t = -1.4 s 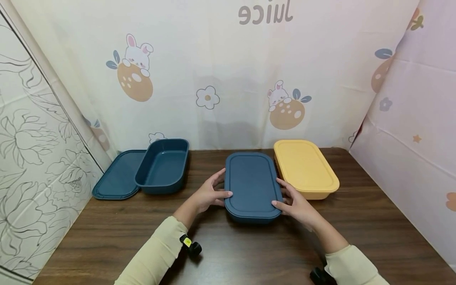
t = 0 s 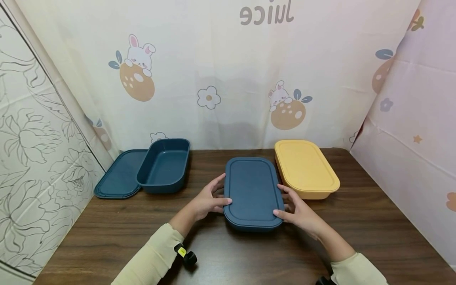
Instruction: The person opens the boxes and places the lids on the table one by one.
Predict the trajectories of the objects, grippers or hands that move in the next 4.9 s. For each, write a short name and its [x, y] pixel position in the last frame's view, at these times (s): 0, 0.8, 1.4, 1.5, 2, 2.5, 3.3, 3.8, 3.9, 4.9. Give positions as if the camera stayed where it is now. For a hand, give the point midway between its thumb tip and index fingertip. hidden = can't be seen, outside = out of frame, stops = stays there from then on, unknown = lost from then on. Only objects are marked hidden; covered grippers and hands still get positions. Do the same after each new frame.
left hand: [236, 187] [236, 189] [235, 192] [236, 193] [238, 201] [246, 218] [250, 226] [249, 228] [250, 227] [248, 223]
right hand: [283, 199] [285, 200] [289, 204] [288, 206] [287, 210] [285, 208] unknown

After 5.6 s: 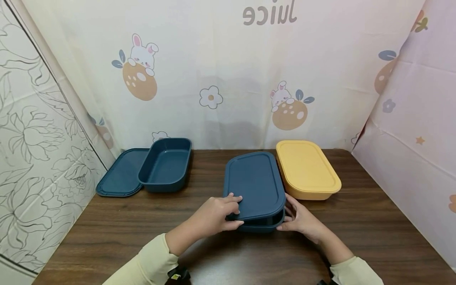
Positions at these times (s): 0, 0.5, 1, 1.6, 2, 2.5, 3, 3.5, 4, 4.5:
dark blue plastic lid: [254, 185] [253, 182] [251, 181] [250, 180] [249, 179] [248, 178] [246, 176] [245, 175] [242, 172] [240, 169]
left hand: [247, 220] [244, 217] [243, 216] [240, 216] [239, 215] [238, 214] [236, 214] [235, 212] [233, 210] [233, 206]

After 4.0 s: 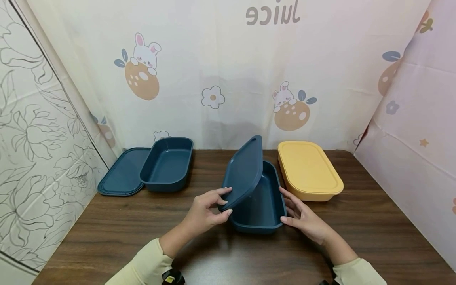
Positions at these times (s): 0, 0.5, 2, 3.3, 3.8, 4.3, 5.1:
dark blue plastic lid: [244, 173] [242, 169] [227, 162] [216, 161] [214, 165] [214, 169] [209, 172]
left hand: [234, 211] [234, 207] [224, 198] [219, 190] [217, 192] [220, 196] [211, 186]

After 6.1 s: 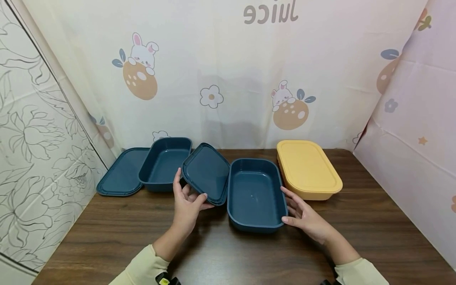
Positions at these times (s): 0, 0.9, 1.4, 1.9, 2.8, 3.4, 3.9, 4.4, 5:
left hand: [198, 182] [200, 183] [202, 183] [201, 183] [196, 185] [194, 189] [194, 188] [194, 189] [193, 192]

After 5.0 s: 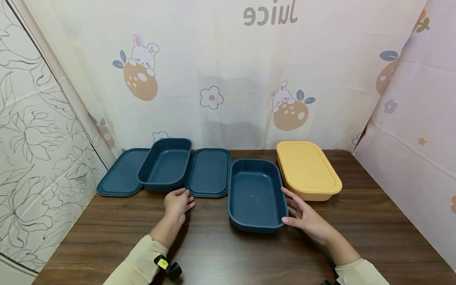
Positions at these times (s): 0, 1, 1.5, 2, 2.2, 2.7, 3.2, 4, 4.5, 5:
dark blue plastic box: [256, 196] [256, 196] [256, 196] [256, 193] [256, 190] [255, 185] [254, 182] [253, 177] [252, 173] [252, 169]
left hand: [193, 192] [217, 200] [233, 202] [237, 202] [237, 199] [237, 194] [237, 190] [237, 184] [237, 180] [237, 176]
right hand: [290, 203] [294, 206] [294, 207] [291, 203] [290, 200] [289, 196] [288, 191] [287, 185] [287, 180] [285, 177]

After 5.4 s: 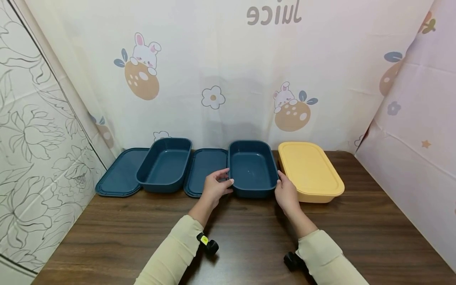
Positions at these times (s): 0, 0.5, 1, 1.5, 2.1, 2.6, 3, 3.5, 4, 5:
left hand: [238, 176] [239, 174] [238, 175] [237, 182] [245, 193] [255, 201] [262, 205] [276, 209] [288, 207] [303, 194]
right hand: [287, 176] [286, 174] [284, 176] [285, 184] [294, 188] [305, 186] [314, 186] [328, 186] [345, 185] [349, 184]

